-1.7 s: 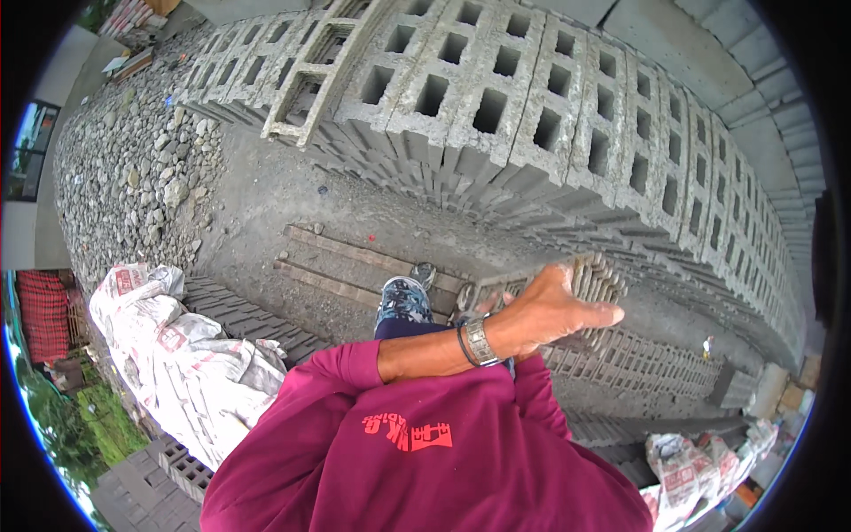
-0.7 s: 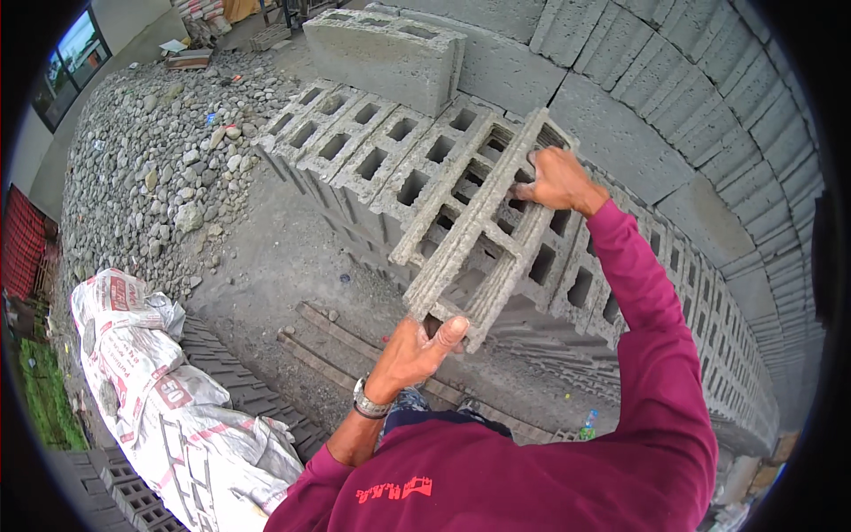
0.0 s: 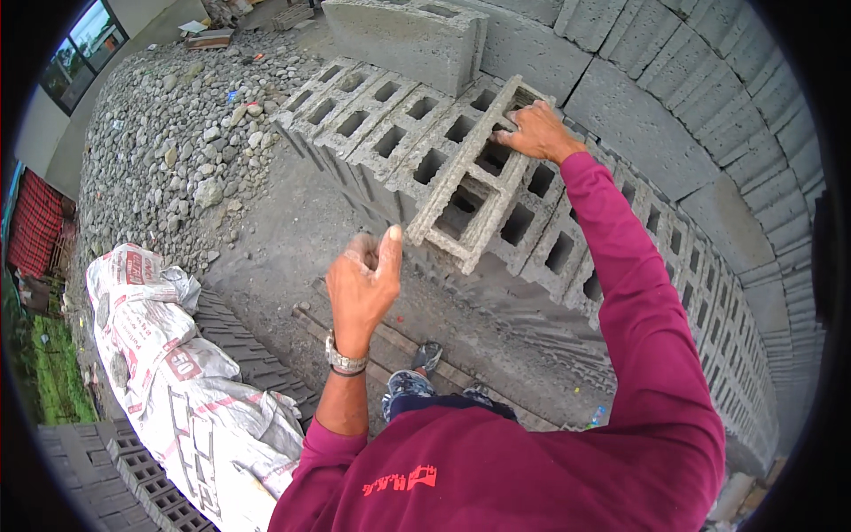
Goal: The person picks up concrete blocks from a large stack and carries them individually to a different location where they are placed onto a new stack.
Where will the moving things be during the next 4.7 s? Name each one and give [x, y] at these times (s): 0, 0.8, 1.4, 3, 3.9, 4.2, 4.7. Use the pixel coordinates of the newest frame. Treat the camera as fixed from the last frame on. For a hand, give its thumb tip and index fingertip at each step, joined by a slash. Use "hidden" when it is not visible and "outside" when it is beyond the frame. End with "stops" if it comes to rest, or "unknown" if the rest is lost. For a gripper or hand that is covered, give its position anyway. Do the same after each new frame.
bunch of cement-coated ladder-shaped mold frames: [480, 174] [476, 162] [486, 158] [486, 158] hidden hidden hidden
bunch of cement-coated ladder-shaped mold frames: hidden hidden [574, 465] [574, 465] [574, 465] [574, 465] [555, 452]
left hand: [408, 233]/[386, 260] [426, 195]/[415, 182] [339, 220]/[334, 226] [559, 146]/[521, 121] [624, 460]/[624, 449] [581, 432]/[579, 425] [563, 429]/[566, 422]
right hand: [495, 139]/[517, 128] [529, 146]/[541, 135] [554, 444]/[551, 445] [514, 508]/[508, 505] [562, 496]/[555, 493] [569, 476]/[563, 472] [570, 459]/[566, 456]

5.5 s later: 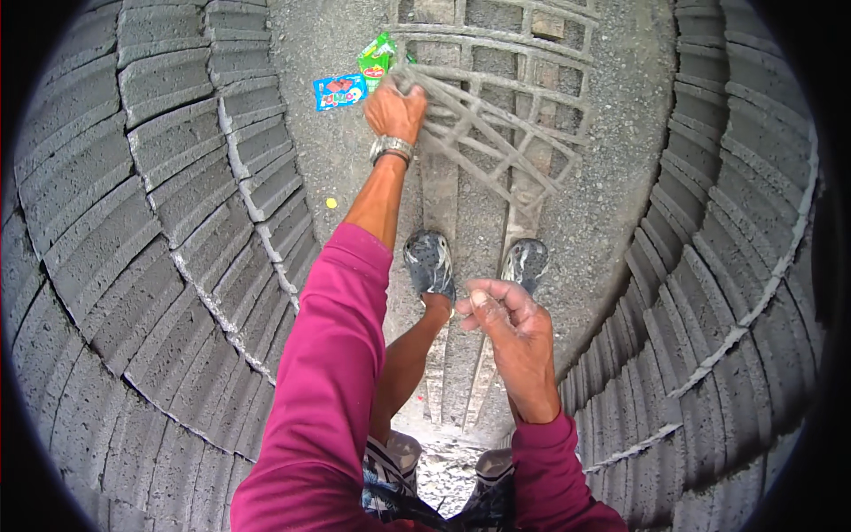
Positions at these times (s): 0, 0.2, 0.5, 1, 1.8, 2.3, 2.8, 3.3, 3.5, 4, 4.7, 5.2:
bunch of cement-coated ladder-shaped mold frames: [484, 137] [470, 99] [500, 92] [514, 75] hidden outside outside outside outside outside [118, 36] [135, 411]
bunch of cement-coated ladder-shaped mold frames: [510, 65] [510, 65] [510, 65] [510, 65] [510, 65] outside outside outside outside outside hidden hidden
left hand: [414, 87]/[394, 86] [387, 57]/[364, 57] [414, 42]/[393, 41] [418, 56]/[403, 51] outside [189, 29]/[203, 32] [178, 51]/[200, 55] [177, 42]/[199, 49] [177, 43]/[199, 48] [178, 37]/[198, 46] [179, 87]/[187, 88] [190, 391]/[202, 375]
right hand: [476, 299]/[471, 284] [468, 300]/[464, 285] [476, 293]/[472, 279] [517, 268]/[507, 255] [593, 139]/[579, 149] outside outside outside outside outside unknown

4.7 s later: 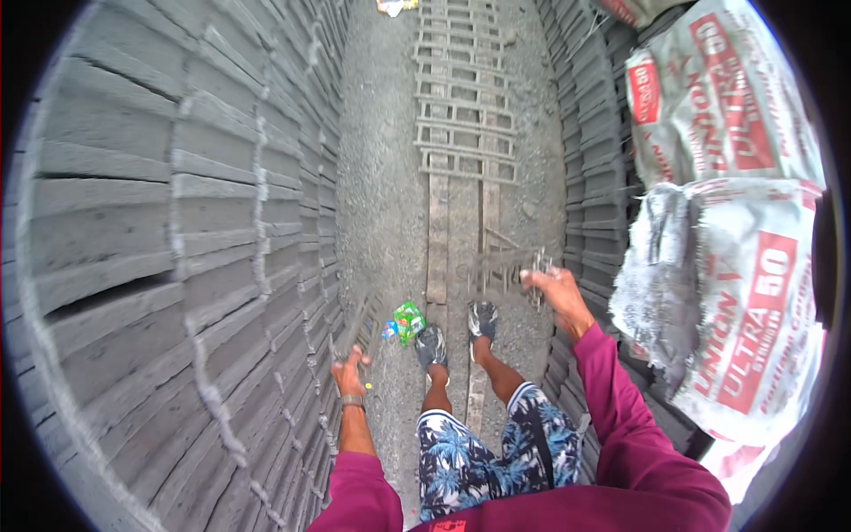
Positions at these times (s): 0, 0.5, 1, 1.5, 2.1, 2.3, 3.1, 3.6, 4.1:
bunch of cement-coated ladder-shaped mold frames: [359, 339] [360, 459] [382, 528] [383, 502] [352, 478] [364, 513] [380, 512] [389, 440] outside
bunch of cement-coated ladder-shaped mold frames: [512, 270] [478, 298] [560, 173] outside [526, 87] outside [507, 72] [437, 325] [427, 471]
left hand: [356, 350]/[354, 348] [356, 470]/[354, 465] outside [383, 475]/[385, 470] [347, 494]/[352, 491] [350, 522]/[351, 522] outside [379, 455]/[384, 447] outside
right hand: [521, 277]/[524, 279] [515, 323]/[507, 312] [599, 130]/[592, 138] [535, 21]/[542, 24] [553, 21]/[551, 27] outside [511, 29]/[512, 32] [465, 413]/[463, 388] outside

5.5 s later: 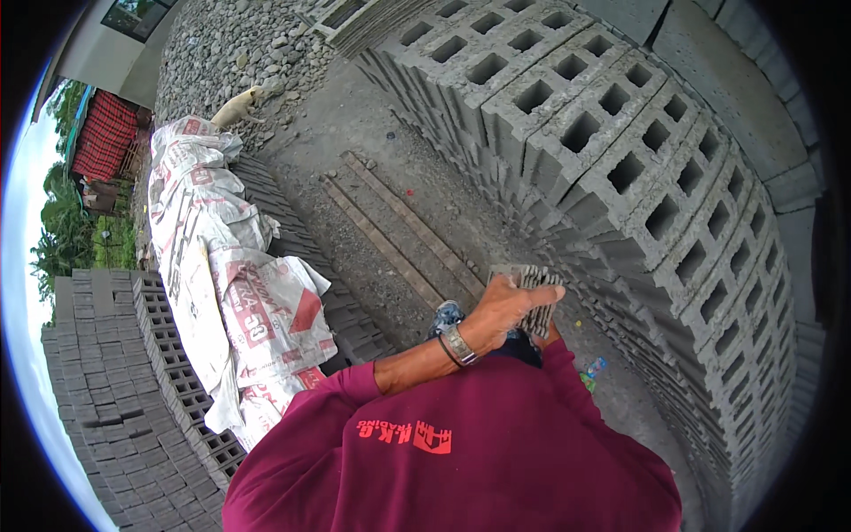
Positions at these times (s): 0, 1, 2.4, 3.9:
bunch of cement-coated ladder-shaped mold frames: [519, 295] [458, 283] outside hidden
bunch of cement-coated ladder-shaped mold frames: [537, 301] [457, 292] outside hidden
left hand: [559, 293]/[550, 293] [437, 269]/[452, 268] [320, 16]/[318, 55] [563, 281]/[554, 275]
right hand: [517, 306]/[512, 308] [481, 305]/[483, 302] outside [529, 459]/[524, 453]

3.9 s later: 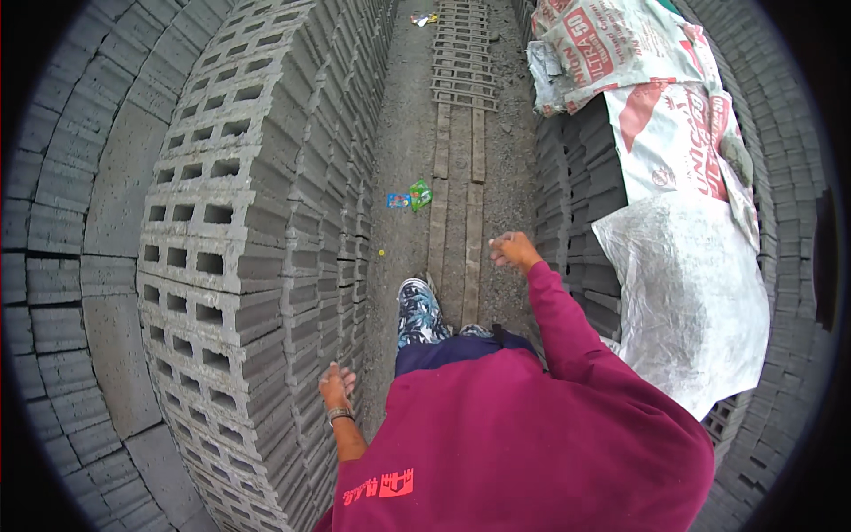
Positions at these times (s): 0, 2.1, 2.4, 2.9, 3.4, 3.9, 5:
bunch of cement-coated ladder-shaped mold frames: [464, 90] [464, 90] [459, 94] [461, 82] [459, 75] [465, 50] [415, 4]
left hand: [335, 365]/[341, 368] [428, 91]/[422, 98] [439, 102]/[432, 106] [440, 84]/[433, 85] [435, 69]/[431, 68] [451, 61]/[449, 66] [410, 15]/[410, 19]
right hand: [490, 241]/[492, 246] [444, 77]/[445, 84] [443, 71]/[444, 76] [455, 68]/[457, 74] [453, 63]/[455, 69] [459, 68]/[461, 73] [432, 53]/[437, 56]

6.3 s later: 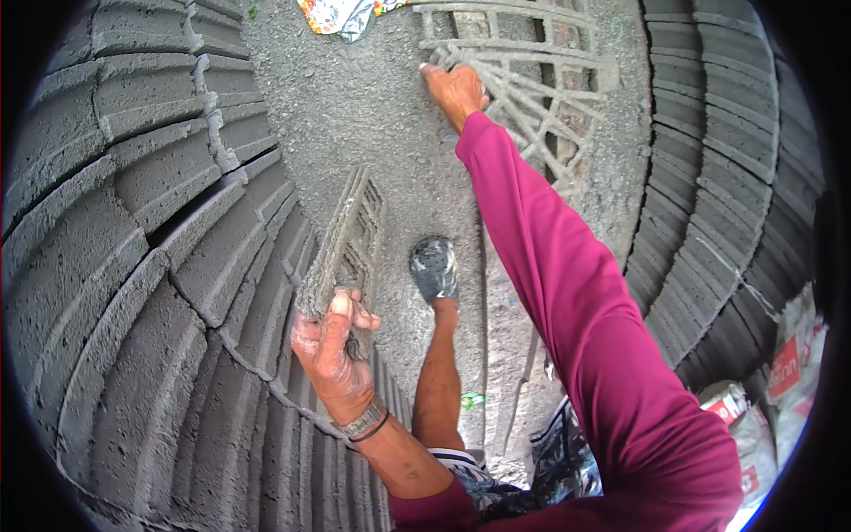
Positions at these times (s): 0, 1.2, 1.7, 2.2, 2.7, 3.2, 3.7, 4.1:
bunch of cement-coated ladder-shaped mold frames: [343, 253] [488, 527] outside outside outside [488, 527] outside outside
bunch of cement-coated ladder-shaped mold frames: [525, 109] [773, 379] hidden outside hidden outside hidden outside
left hand: [337, 300]/[341, 291] outside outside outside outside outside/[484, 530] outside outside

